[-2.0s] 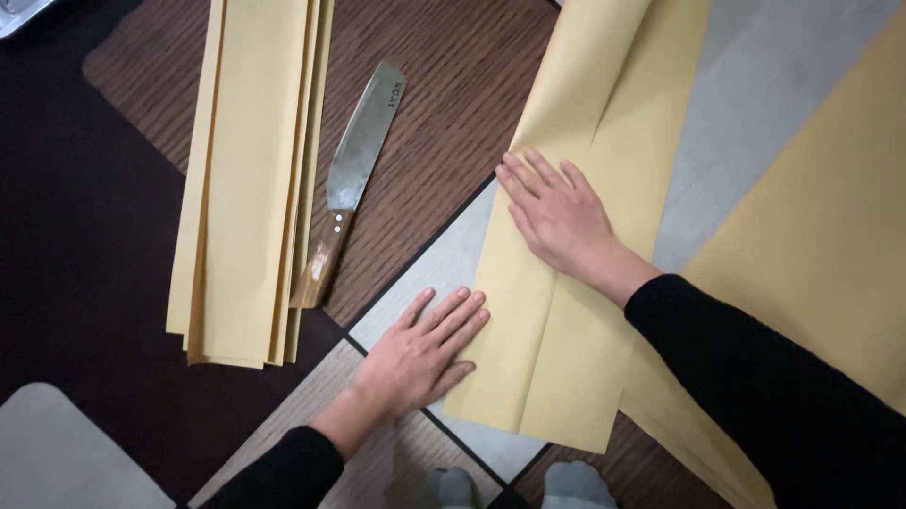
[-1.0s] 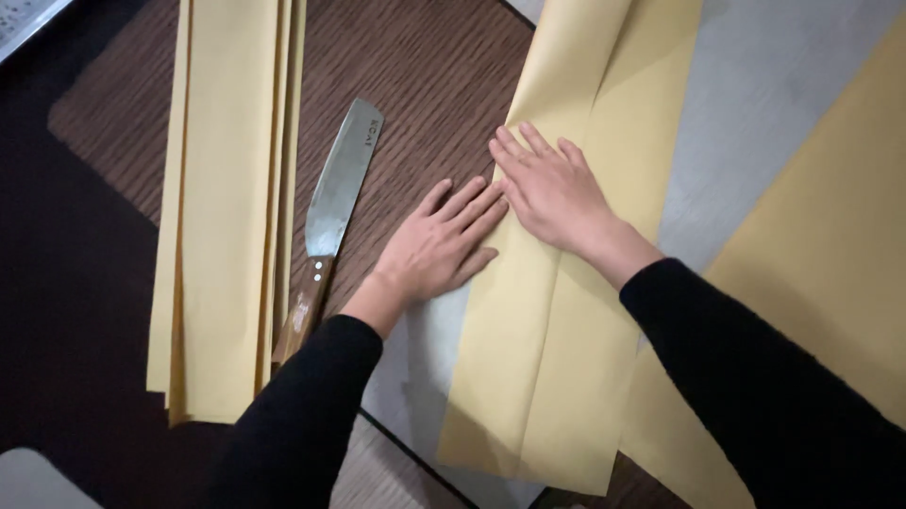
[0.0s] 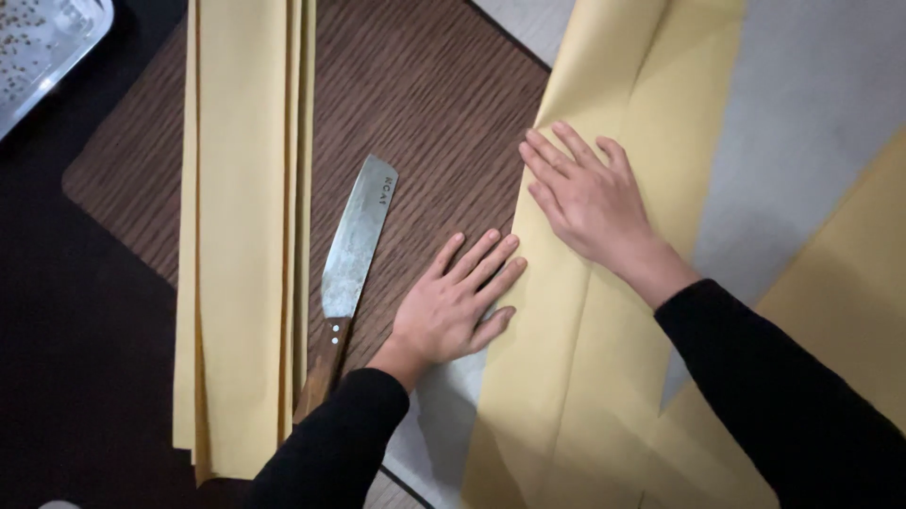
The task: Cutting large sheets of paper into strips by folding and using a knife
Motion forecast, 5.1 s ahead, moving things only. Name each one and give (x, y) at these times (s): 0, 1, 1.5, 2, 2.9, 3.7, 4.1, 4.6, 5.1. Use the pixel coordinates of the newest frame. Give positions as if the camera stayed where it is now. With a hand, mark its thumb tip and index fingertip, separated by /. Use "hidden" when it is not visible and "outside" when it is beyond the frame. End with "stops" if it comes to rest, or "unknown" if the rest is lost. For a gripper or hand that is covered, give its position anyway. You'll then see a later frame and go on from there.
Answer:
folded yellow paper sheet: (613, 247) (608, 244) (608, 246) (606, 240) (605, 242) (605, 228) (608, 222) (606, 219) (596, 218)
left hand: (511, 311)/(521, 260) (514, 311)/(525, 262) (514, 310)/(528, 260) (517, 304)/(524, 250) (517, 306)/(524, 252) (516, 293)/(524, 239) (518, 292)/(525, 237) (515, 295)/(523, 238) (510, 293)/(515, 247)
right hand: (532, 185)/(522, 147) (496, 238)/(515, 188) (504, 139)/(536, 80) (521, 62)/(547, 9) (514, 93)/(543, 38) outside outside (516, 66)/(543, 9) (479, 224)/(501, 168)

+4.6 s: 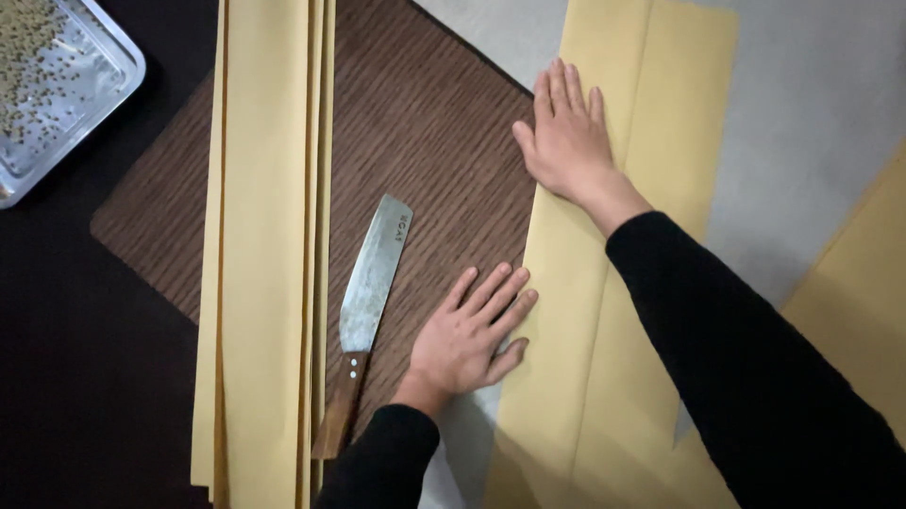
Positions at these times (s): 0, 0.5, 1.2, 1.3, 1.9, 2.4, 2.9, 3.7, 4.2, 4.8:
knife with wooden handle: (361, 324) (361, 324) (361, 324) (361, 324) (361, 324) (361, 324) (393, 343) outside outside outside
folded yellow paper sheet: (613, 266) (602, 265) (603, 252) (603, 252) (627, 233) (627, 217) (625, 293) stops
left hand: (525, 343)/(532, 287) (519, 340)/(524, 294) outside/(516, 446) outside/(518, 485) (535, 500)/(532, 443) (535, 508)/(527, 447) (415, 410)/(386, 368) outside outside outside
right hand: (521, 123)/(545, 73) (488, 271)/(508, 217) (485, 291)/(508, 230) (490, 294)/(508, 231) (539, 417)/(532, 358) (567, 404)/(560, 345) (568, 410)/(561, 351) (569, 415)/(570, 354) stops

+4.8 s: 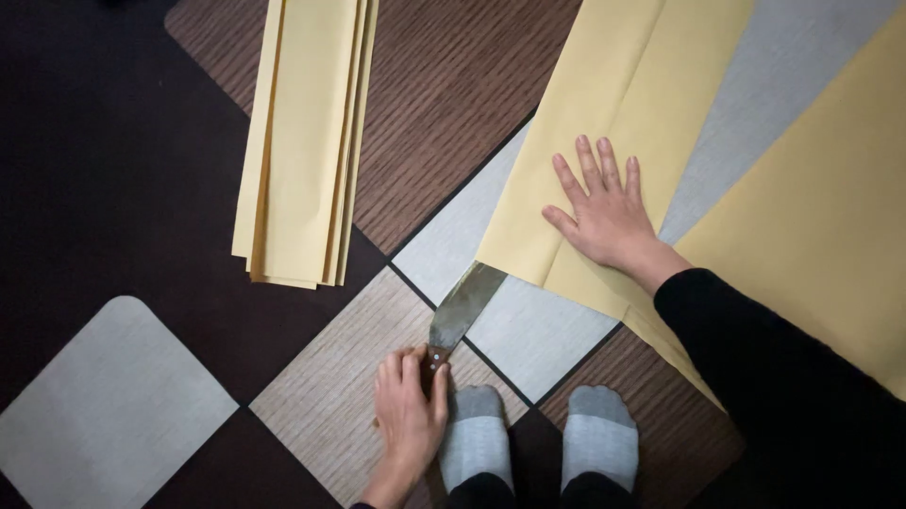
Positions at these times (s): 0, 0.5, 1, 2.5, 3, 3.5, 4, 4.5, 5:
knife with wooden handle: (449, 328) (445, 329) (446, 325) (443, 316) (451, 300) (457, 278) (446, 306) (448, 292) (455, 269)
folded yellow paper sheet: (633, 78) (633, 78) (633, 78) (633, 78) (633, 78) (633, 78) (615, 100) stops
left hand: (446, 369)/(424, 346) (439, 372)/(418, 351) (442, 366)/(420, 348) (439, 356)/(416, 336) (445, 338)/(424, 319) (454, 315)/(434, 298) (440, 343)/(419, 321) (444, 327)/(425, 309) (453, 303)/(435, 285)
right hand: (548, 208)/(561, 156) (548, 208)/(562, 157) (548, 210)/(560, 158) (547, 212)/(561, 160) (547, 212)/(561, 160) (545, 211)/(557, 162) (534, 240)/(546, 188) stops

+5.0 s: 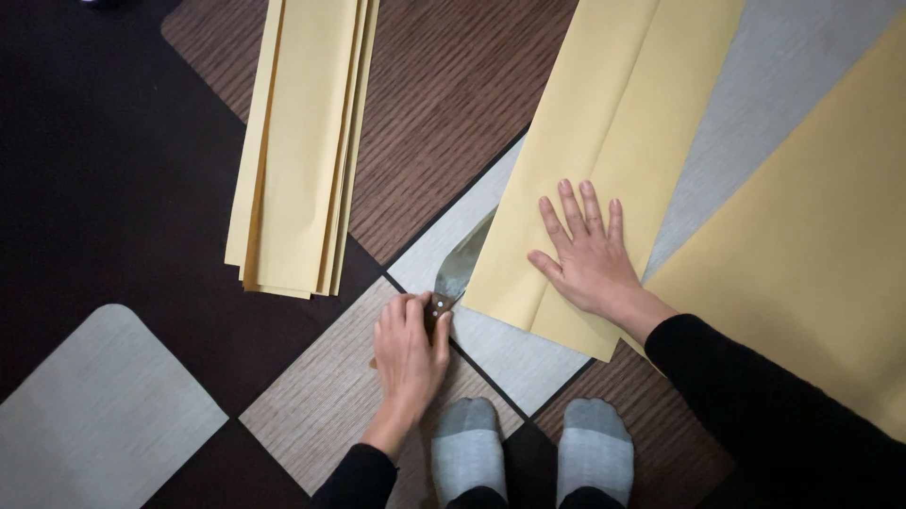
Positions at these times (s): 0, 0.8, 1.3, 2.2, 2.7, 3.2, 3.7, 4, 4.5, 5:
knife with wooden handle: (452, 280) (458, 261) (449, 283) (447, 280) (451, 266) (460, 239) (462, 233) (463, 235) (468, 219) (474, 194)
folded yellow paper sheet: (616, 115) (620, 121) (609, 142) (611, 144) (611, 143) (611, 137) (615, 129) stops
left hand: (449, 315)/(432, 297) (454, 298)/(436, 283) (444, 319)/(428, 301) (442, 316)/(423, 294) (446, 299)/(427, 277) (456, 275)/(439, 260) (457, 267)/(441, 250) (457, 272)/(442, 252) (461, 256)/(444, 236) (467, 232)/(448, 212)
right hand: (531, 253)/(544, 203) (529, 264)/(542, 213) (542, 188)/(556, 163) (547, 178)/(562, 127) (546, 179)/(566, 122) (544, 177)/(563, 121) stops

